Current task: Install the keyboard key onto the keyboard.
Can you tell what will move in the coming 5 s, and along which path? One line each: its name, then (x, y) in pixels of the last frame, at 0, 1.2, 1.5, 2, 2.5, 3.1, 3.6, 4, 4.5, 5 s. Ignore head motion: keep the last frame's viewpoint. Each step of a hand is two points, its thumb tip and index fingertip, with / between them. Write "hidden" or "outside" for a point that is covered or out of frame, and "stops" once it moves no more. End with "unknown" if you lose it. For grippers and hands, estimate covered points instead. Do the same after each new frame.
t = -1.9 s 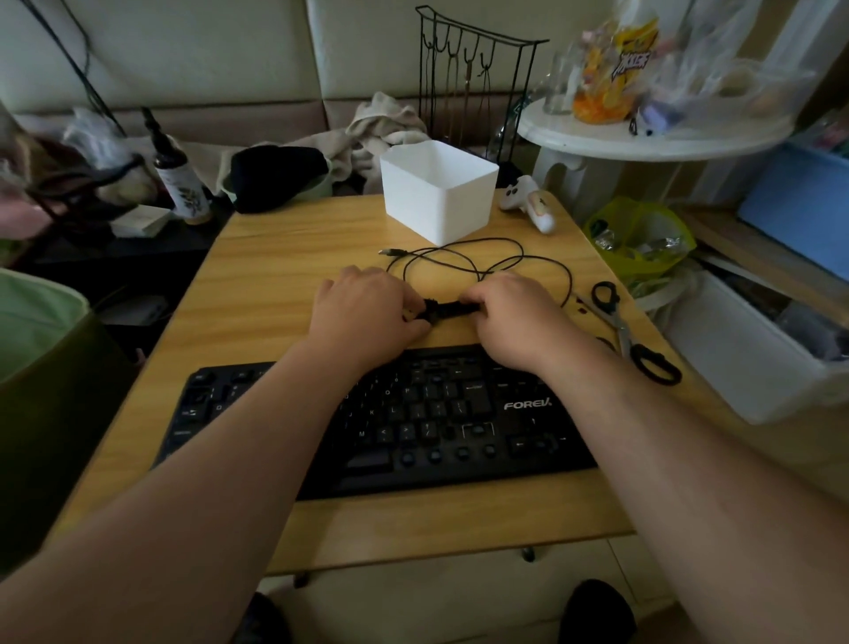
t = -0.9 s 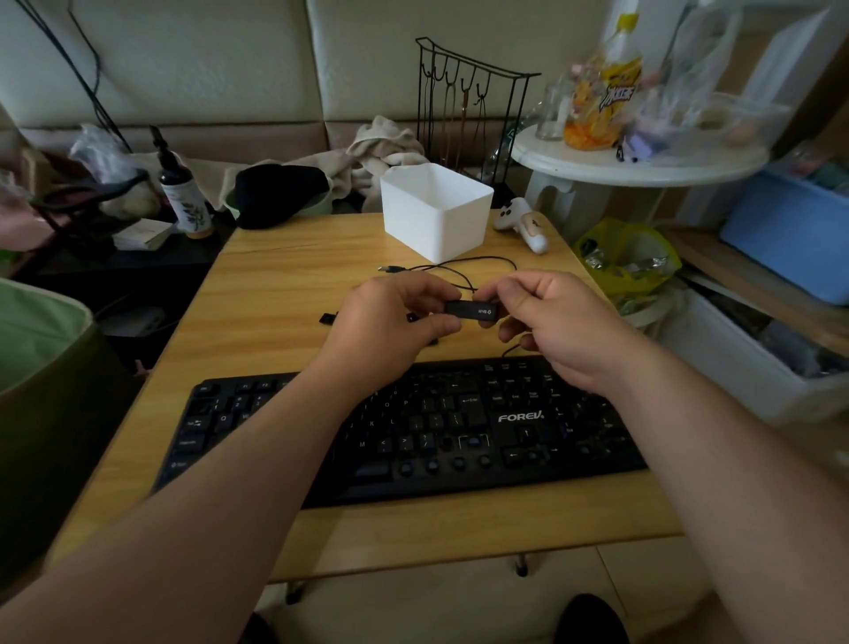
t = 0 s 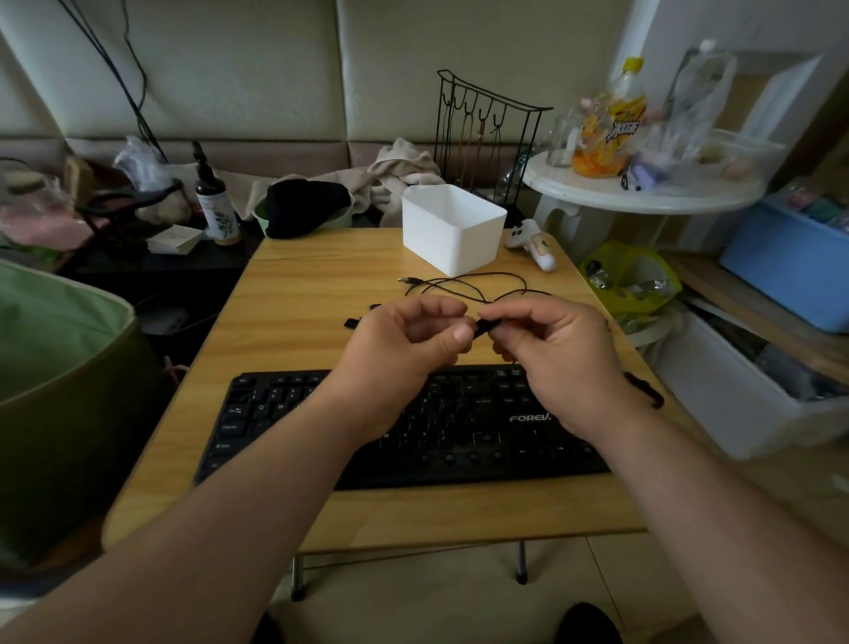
wide black Enter keycap: (486, 325) (497, 406) (480, 428) (478, 428) (475, 430) (476, 429) (471, 436) stops
long black keycap: hidden (439, 352) (439, 352) (439, 352) (439, 352) (439, 352) (439, 352) (444, 346) (460, 327) (482, 335)
left hand: (468, 338)/(464, 316) (479, 389)/(478, 396) (447, 395)/(441, 390) (474, 426)/(455, 420) (469, 417)/(470, 414) (471, 421)/(473, 416) (449, 387)/(451, 386) (441, 342)/(435, 324) (454, 333)/(457, 320) (447, 329)/(475, 329)
right hand: (490, 328)/(478, 309) (494, 416)/(486, 392) (492, 432)/(482, 409) (484, 433)/(473, 415) (479, 434)/(464, 428) (491, 431)/(474, 431) (475, 425)/(486, 423) (464, 365)/(471, 370) (471, 335)/(469, 306) (486, 340)/(484, 317)

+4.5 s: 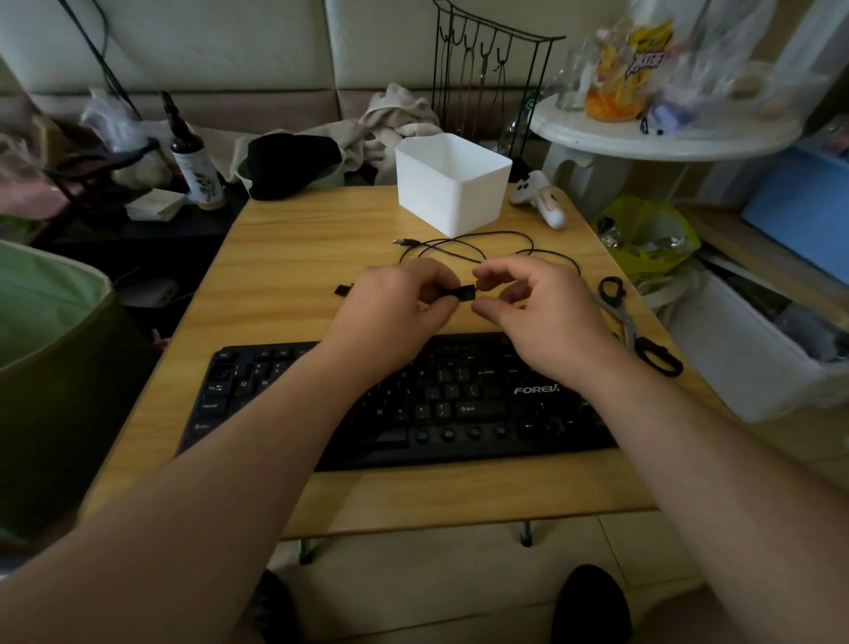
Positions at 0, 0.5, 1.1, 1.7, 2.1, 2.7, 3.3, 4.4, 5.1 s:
long black keycap: (459, 292) (483, 301) (560, 329) (666, 346) (641, 371) (635, 377) hidden hidden hidden
small black keycap: hidden hidden (414, 314) (414, 314) (414, 314) (414, 314) (414, 314) (444, 294) (462, 298)
left hand: (453, 299)/(456, 285) (444, 294)/(476, 293) (553, 308)/(576, 277) (567, 331)/(601, 302) (539, 361)/(552, 357) (591, 405)/(607, 383) (526, 353)/(545, 346) (435, 286)/(441, 273) (450, 295)/(453, 281)
right hand: (472, 301)/(469, 268) (489, 306)/(485, 280) (561, 346)/(551, 293) (661, 368)/(651, 320) (636, 389)/(614, 353) (630, 390)/(610, 355) (591, 323)/(576, 316) (444, 309)/(442, 279) (450, 309)/(451, 281)

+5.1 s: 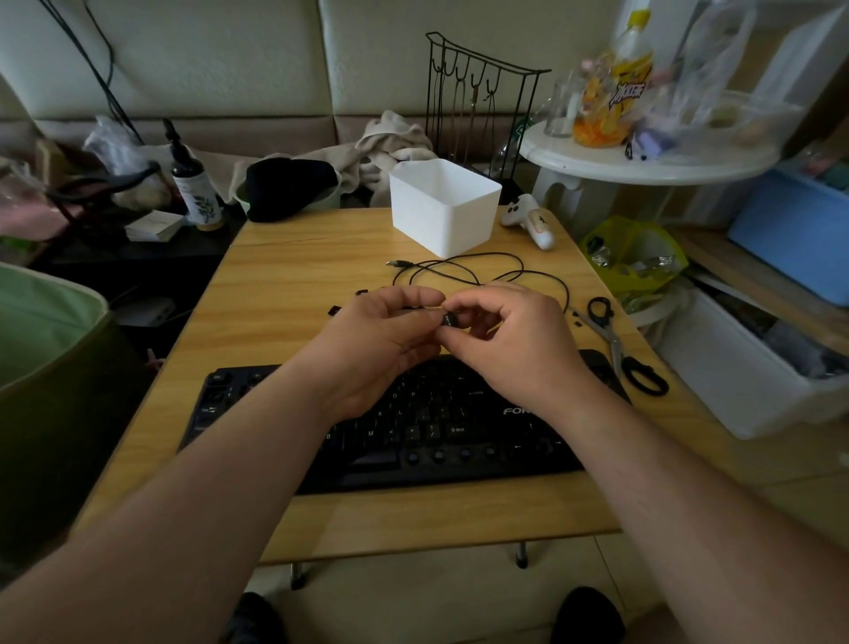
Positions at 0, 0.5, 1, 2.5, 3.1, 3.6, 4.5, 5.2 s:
small black keycap: (451, 320) (451, 320) (466, 352) (591, 421) (588, 428) hidden hidden hidden
small black keycap: hidden hidden hidden (403, 330) (403, 330) (403, 330) (404, 324) (460, 299)
left hand: (439, 318)/(443, 303) (442, 331)/(440, 308) (451, 346)/(462, 331) (538, 417)/(548, 399) (537, 419)/(550, 402) (538, 418)/(549, 400) (405, 323)/(417, 306) (449, 297)/(465, 300)
right hand: (440, 331)/(440, 304) (453, 333)/(450, 305) (464, 372)/(457, 334) (590, 431)/(577, 419) (588, 428)/(580, 427) (584, 419)/(599, 418) (462, 339)/(465, 344) (455, 320)/(456, 280)

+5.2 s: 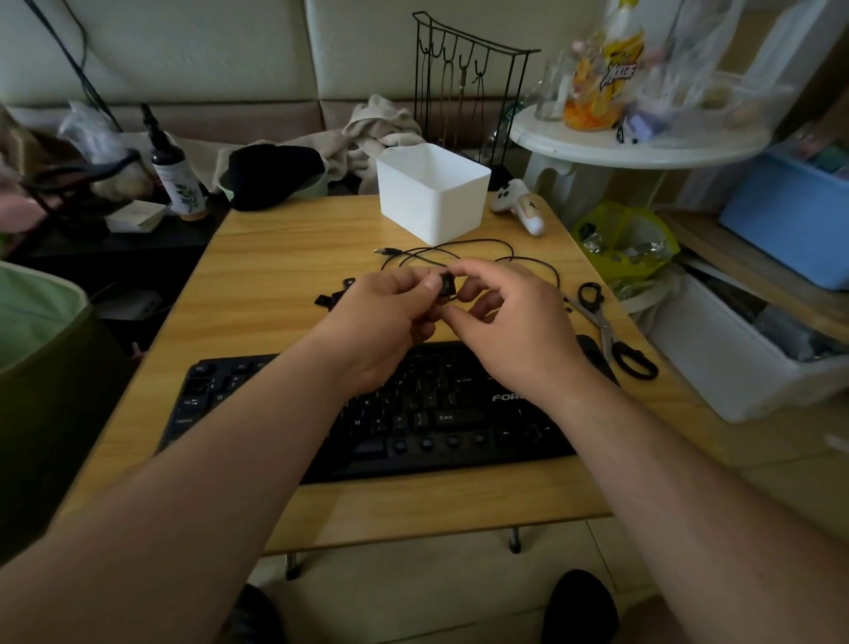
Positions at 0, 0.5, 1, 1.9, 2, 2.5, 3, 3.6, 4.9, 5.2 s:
small black keycap: (446, 284) (454, 292) (448, 291) (463, 363) (473, 380) (475, 416) (491, 434) (472, 443) (478, 444) hidden
left hand: (436, 283)/(452, 285) (444, 297)/(458, 297) (439, 287)/(451, 300) (451, 358)/(457, 375) (458, 373)/(462, 392) (461, 410)/(474, 423) (422, 405)/(437, 366) (468, 424)/(474, 409) (469, 431)/(465, 435) (444, 388)/(444, 391)
right hand: (441, 306)/(442, 265) (445, 303)/(443, 269) (459, 299)/(442, 268) (469, 377)/(458, 340) (476, 391)/(466, 361) (482, 423)/(473, 394) (491, 443)/(486, 419) (474, 445)/(467, 425) (483, 433)/(465, 435) (474, 419)/(491, 417)

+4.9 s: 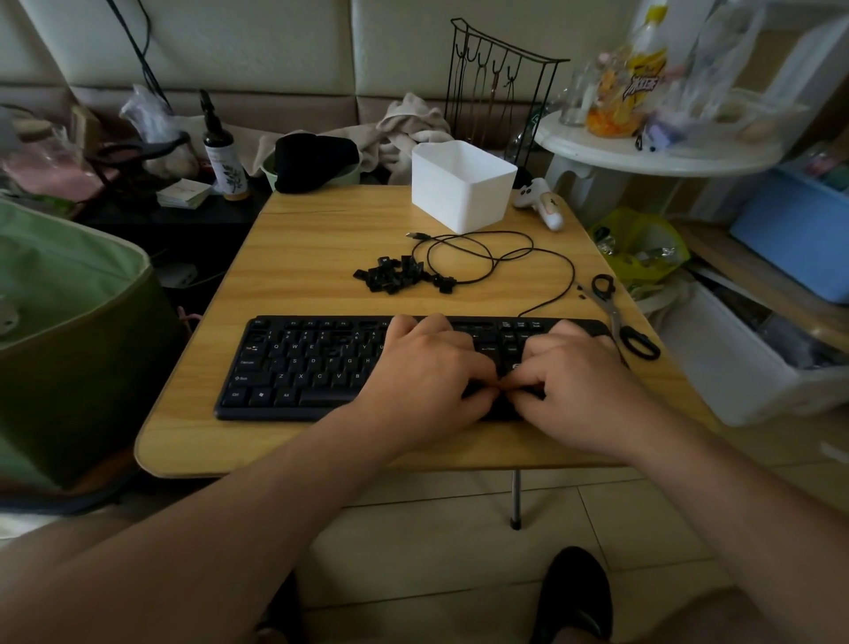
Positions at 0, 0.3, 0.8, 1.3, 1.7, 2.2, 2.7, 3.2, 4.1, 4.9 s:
small black keycap: hidden hidden hidden (450, 293) (454, 282) (483, 283) (483, 283) (477, 296) (452, 326) (451, 330)
left hand: (493, 385)/(488, 390) (472, 349)/(471, 353) (440, 297)/(455, 273) (446, 287)/(451, 278) (452, 269)/(461, 259) (475, 291)/(477, 265) (472, 289)/(484, 267) (450, 282)/(456, 259) (452, 326)/(447, 326) (451, 327)/(444, 330)
right hand: (504, 388)/(487, 391) (497, 376)/(512, 375) (476, 321)/(505, 340) (475, 275)/(489, 298) (476, 299)/(477, 282) (479, 295)/(475, 276) (487, 288)/(485, 277) (475, 302)/(472, 290) (455, 337)/(455, 333) (462, 325)/(452, 326)

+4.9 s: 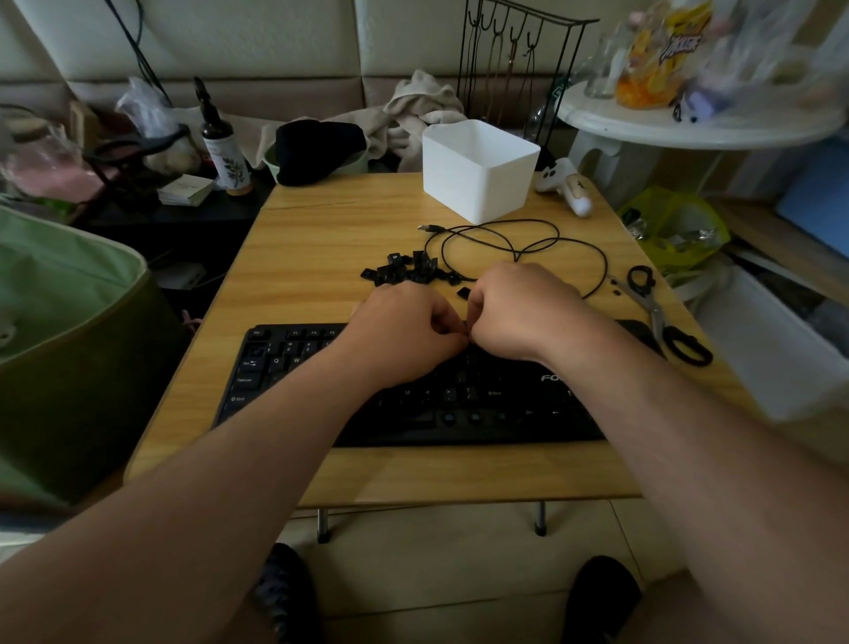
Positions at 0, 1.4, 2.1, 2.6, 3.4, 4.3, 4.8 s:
small black keycap: (463, 292) (463, 292) (463, 292) (464, 296) (490, 282) (587, 287) (616, 296)
left hand: (470, 334)/(462, 338) (454, 334)/(470, 335) (445, 301)/(467, 294) (462, 291)/(474, 290) (475, 279)/(494, 275) (569, 293)/(571, 291) (601, 303)/(601, 304)
right hand: (482, 331)/(471, 332) (460, 344)/(478, 339) (467, 335)/(488, 333) (479, 297)/(499, 311) (485, 293)/(487, 269) (586, 301)/(580, 277) (618, 308)/(605, 280)

